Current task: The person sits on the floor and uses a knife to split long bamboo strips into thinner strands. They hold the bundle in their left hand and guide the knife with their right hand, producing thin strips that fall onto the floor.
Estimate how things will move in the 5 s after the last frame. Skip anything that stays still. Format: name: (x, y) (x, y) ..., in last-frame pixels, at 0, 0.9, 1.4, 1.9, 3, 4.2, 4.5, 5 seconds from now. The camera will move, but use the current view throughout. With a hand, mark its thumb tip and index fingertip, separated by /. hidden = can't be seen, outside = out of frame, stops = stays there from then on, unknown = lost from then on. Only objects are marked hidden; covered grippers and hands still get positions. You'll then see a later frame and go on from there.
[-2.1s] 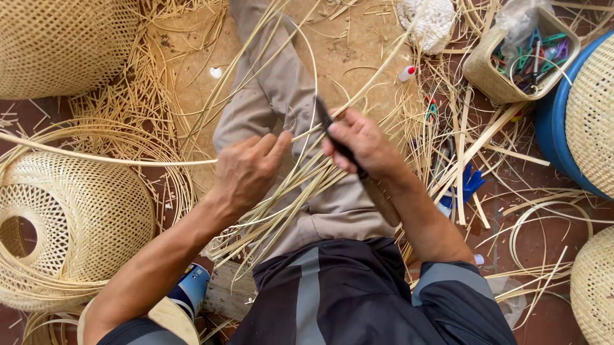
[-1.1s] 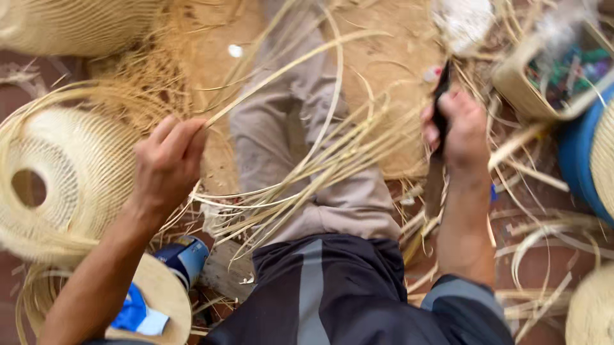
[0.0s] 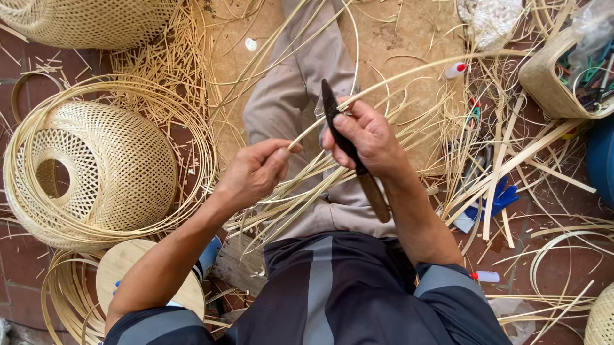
dark-bladed knife with wooden handle: (355, 158) (462, 144) (352, 182) (408, 147) (418, 122) (390, 164) (378, 145) (354, 182)
long thin bamboo strip: (293, 145) (245, 156) (255, 165) (234, 182) (260, 156) (255, 53) (320, 123) (320, 132)
left hand: (281, 154)/(296, 153) (237, 167)/(241, 157) (285, 156)/(295, 135) (249, 187)/(273, 164) (258, 160)/(258, 159) (259, 68)/(275, 67) (302, 140)/(319, 136) (295, 153)/(304, 130)
right hand: (342, 117)/(335, 111) (482, 89)/(467, 82) (328, 142)/(316, 130) (393, 107)/(385, 110) (455, 63)/(435, 73) (388, 122)/(370, 106) (367, 103)/(357, 82) (327, 146)/(319, 134)

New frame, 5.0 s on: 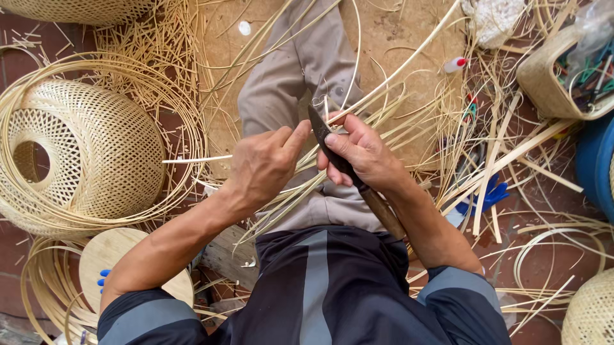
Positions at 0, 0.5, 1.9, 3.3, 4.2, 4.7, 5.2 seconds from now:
dark-bladed knife with wooden handle: (355, 177) (394, 156) (432, 138) (399, 177) (380, 128) (337, 144) (491, 97)
long thin bamboo strip: (321, 124) (298, 147) (258, 181) (281, 113) (267, 130) (278, 126) (218, 155)
left hand: (294, 145)/(305, 121) (258, 159)/(278, 138) (256, 186)/(275, 167) (277, 125)/(280, 115) (263, 136)/(277, 132) (271, 136)/(282, 131) (211, 153)/(225, 148)
right hand: (329, 139)/(320, 126) (380, 112)/(373, 110) (428, 96)/(419, 97) (397, 147)/(387, 135) (372, 76)/(364, 72) (324, 111)/(315, 97) (527, 46)/(508, 38)

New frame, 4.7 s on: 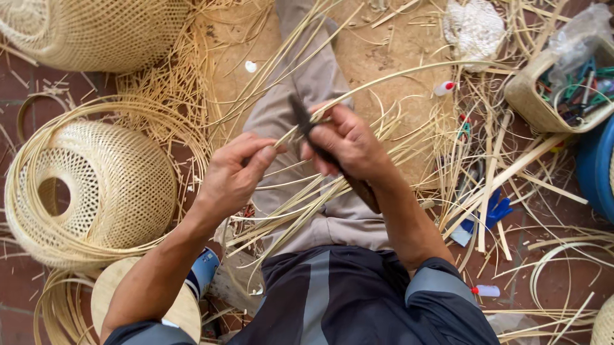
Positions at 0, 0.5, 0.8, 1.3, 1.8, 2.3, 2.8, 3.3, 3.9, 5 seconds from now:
dark-bladed knife with wooden handle: (333, 158) (476, 111) (530, 124) (349, 181) (451, 145) (428, 147) (377, 154) (361, 172) (436, 146) (385, 201)
long thin bamboo strip: (278, 144) (224, 171) (178, 141) (273, 154) (277, 178) (261, 148) (319, 64) (310, 114) (285, 171) (310, 156)
left hand: (271, 152)/(282, 148) (219, 169)/(231, 165) (175, 148)/(188, 136) (298, 147)/(302, 133) (254, 190)/(271, 169) (247, 146)/(259, 138) (331, 52)/(342, 41) (306, 121)/(320, 114) (277, 177)/(293, 169) (337, 150)/(340, 141)
right hand: (319, 128)/(311, 117) (503, 64)/(485, 58) (567, 52)/(559, 46) (324, 144)/(315, 133) (445, 93)/(436, 99) (399, 137)/(401, 119) (368, 120)/(377, 106) (343, 138)/(335, 100) (432, 94)/(421, 104) (369, 149)/(357, 137)

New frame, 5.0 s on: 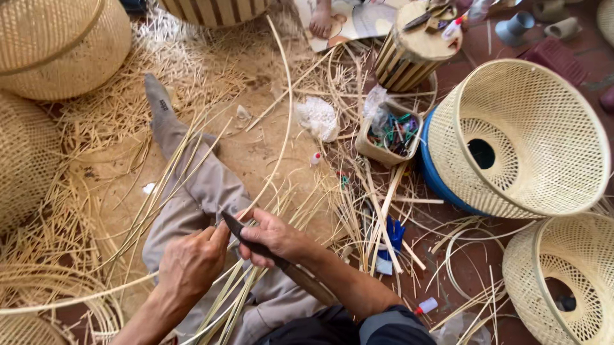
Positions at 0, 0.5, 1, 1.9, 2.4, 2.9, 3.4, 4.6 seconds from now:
dark-bladed knife with wooden handle: (278, 261) (318, 217) (268, 251) (303, 227) (353, 206) (258, 234) (262, 241) (247, 244)
long thin bamboo strip: (197, 251) (198, 271) (191, 263) (184, 290) (114, 336) (129, 200) (139, 221) (174, 268)
left hand: (222, 236)/(222, 227) (190, 271)/(206, 251) (215, 248)/(219, 239) (200, 283)/(212, 260) (154, 318)/(172, 295) (171, 212)/(145, 187) (149, 229)/(133, 208) (172, 287)/(189, 266)
right hand: (246, 224)/(236, 219) (290, 181)/(286, 186) (243, 229)/(234, 221) (279, 200)/(272, 201) (346, 166)/(338, 161) (242, 216)/(245, 202) (245, 212)/(225, 202) (216, 217)/(206, 205)

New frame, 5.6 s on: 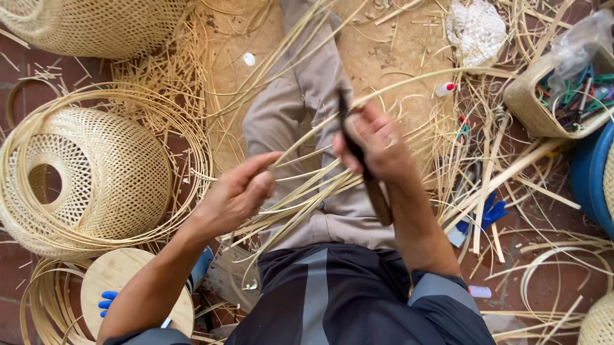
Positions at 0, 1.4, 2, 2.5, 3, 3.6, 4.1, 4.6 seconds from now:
dark-bladed knife with wooden handle: (363, 163) (455, 199) (324, 173) (384, 151) (362, 155) (501, 158) (369, 189) (441, 169)
long thin bamboo strip: hidden hidden (332, 106) (315, 132) (307, 136) (199, 135) (291, 153) (287, 177)
left hand: (269, 171)/(286, 154) (308, 140)/(307, 118) (280, 135)/(285, 121) (278, 161)/(289, 148) (277, 165)/(288, 151) (194, 153)/(205, 138) (320, 148)/(335, 128) (269, 181)/(300, 160)
right hand: (352, 117)/(341, 118) (469, 150)/(462, 152) (314, 149)/(308, 114) (374, 103)/(365, 99) (360, 116)/(350, 114) (561, 95)/(537, 103) (355, 146)/(345, 134) (437, 123)/(429, 127)

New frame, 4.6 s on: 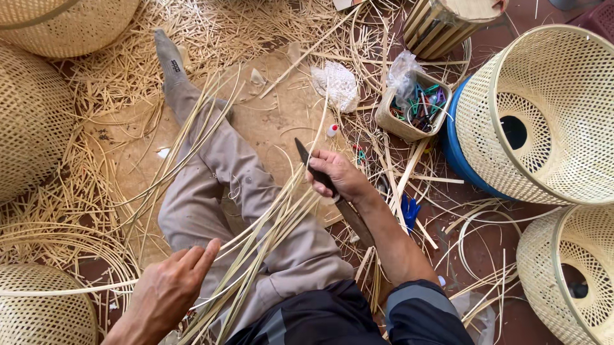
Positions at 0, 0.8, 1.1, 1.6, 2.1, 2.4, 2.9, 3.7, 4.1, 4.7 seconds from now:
dark-bladed knife with wooden handle: (334, 194) (310, 200) (269, 201) (264, 213) (277, 235) (272, 237) (314, 202) (367, 170) (377, 172) (301, 233)
long thin bamboo strip: (206, 257) (169, 195) (139, 139) (164, 162) (213, 196) (229, 211) (217, 237) (186, 252) (137, 215) (215, 240)
left hand: (190, 269)/(214, 236) (153, 209)/(161, 202) (218, 182)/(206, 164) (193, 176)/(191, 173) (208, 217)/(212, 198) (224, 224)/(231, 209) (213, 245)/(226, 237) (178, 260)/(195, 256) (133, 244)/(144, 229) (229, 231)/(235, 214)
right hand: (315, 161)/(311, 166) (285, 188)/(286, 178) (245, 177)/(249, 173) (239, 190)/(233, 184) (256, 218)/(237, 185) (243, 211)/(228, 199) (296, 166)/(290, 167) (362, 127)/(350, 128) (404, 127)/(392, 119) (270, 204)/(261, 198)

